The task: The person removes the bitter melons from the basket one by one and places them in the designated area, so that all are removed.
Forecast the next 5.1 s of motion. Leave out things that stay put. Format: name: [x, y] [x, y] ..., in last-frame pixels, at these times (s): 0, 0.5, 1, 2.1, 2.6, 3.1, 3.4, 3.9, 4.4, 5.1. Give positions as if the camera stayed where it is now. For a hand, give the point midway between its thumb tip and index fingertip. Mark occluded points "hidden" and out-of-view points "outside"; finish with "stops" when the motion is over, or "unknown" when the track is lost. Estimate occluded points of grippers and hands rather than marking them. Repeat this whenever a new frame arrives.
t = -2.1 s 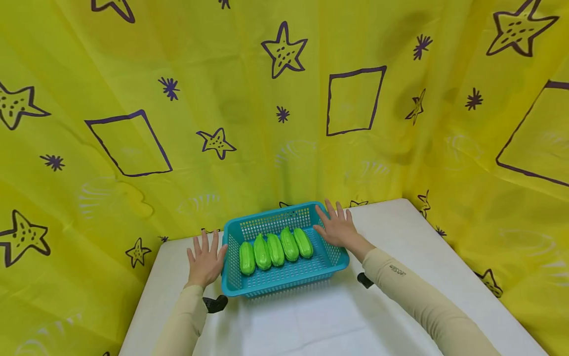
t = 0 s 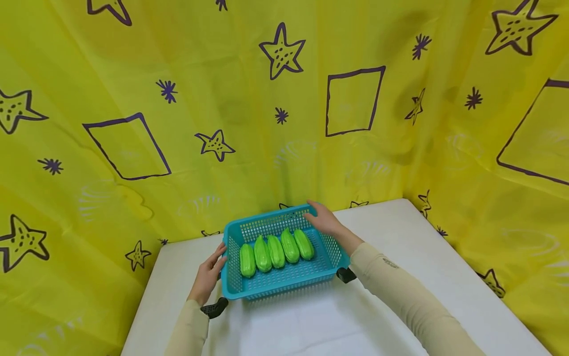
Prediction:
green bitter melon: [304, 244] [304, 244] [304, 244] [304, 244] [304, 244] [304, 245] [303, 244] [304, 240] [301, 227] [307, 219]
right hand: [311, 208] [306, 215] [305, 225] [304, 236] [303, 239] [302, 240] [303, 239] [302, 232] [299, 221] [307, 212]

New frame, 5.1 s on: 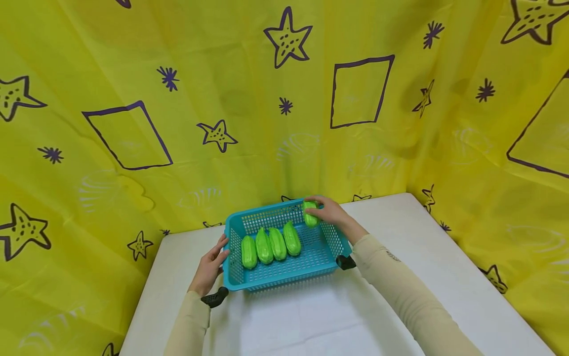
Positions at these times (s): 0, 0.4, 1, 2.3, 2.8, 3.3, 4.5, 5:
green bitter melon: [310, 213] [318, 207] [336, 202] [350, 228] stops
right hand: [310, 206] [317, 201] [336, 195] [350, 222] [348, 224] [349, 223] [351, 222] [354, 208]

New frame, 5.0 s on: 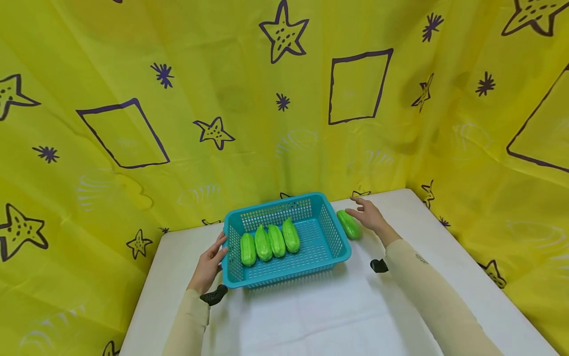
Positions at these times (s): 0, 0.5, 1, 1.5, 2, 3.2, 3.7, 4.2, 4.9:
right hand: [353, 204] [343, 194] [328, 191] [315, 189] [303, 199] [291, 223] [290, 227] stops

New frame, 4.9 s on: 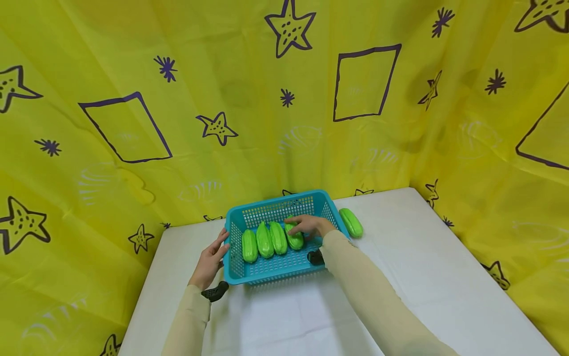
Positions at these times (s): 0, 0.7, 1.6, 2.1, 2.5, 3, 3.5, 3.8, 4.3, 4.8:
green bitter melon: [294, 234] [302, 234] [306, 234] [305, 230] [304, 220] [313, 213] [334, 208] [345, 204] [364, 209] [371, 211]
right hand: [291, 229] [298, 227] [301, 229] [299, 224] [299, 213] [309, 204] [332, 197] [344, 195] [363, 199] [370, 202]

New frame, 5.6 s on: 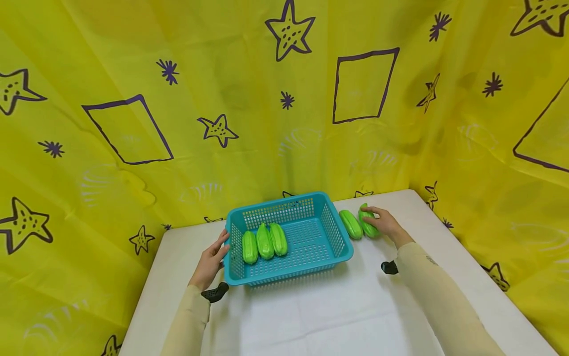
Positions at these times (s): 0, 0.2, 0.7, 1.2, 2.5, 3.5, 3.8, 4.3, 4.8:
right hand: [366, 214] [367, 214] [366, 215] [367, 213] [359, 192] [317, 191] [309, 195] [297, 205] [291, 211]

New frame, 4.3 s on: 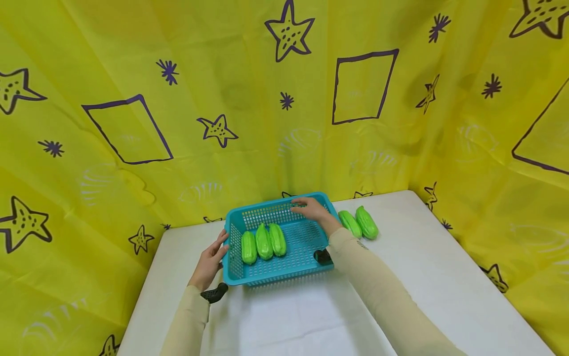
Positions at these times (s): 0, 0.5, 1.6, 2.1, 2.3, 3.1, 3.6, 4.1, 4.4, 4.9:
green bitter melon: [277, 240] [277, 240] [277, 240] [278, 241] [278, 241] [300, 235] [301, 235] [304, 226] [306, 221] [308, 216]
right hand: [296, 206] [290, 212] [277, 226] [275, 234] [275, 236] [294, 230] [297, 231] [298, 221] [301, 215] [303, 208]

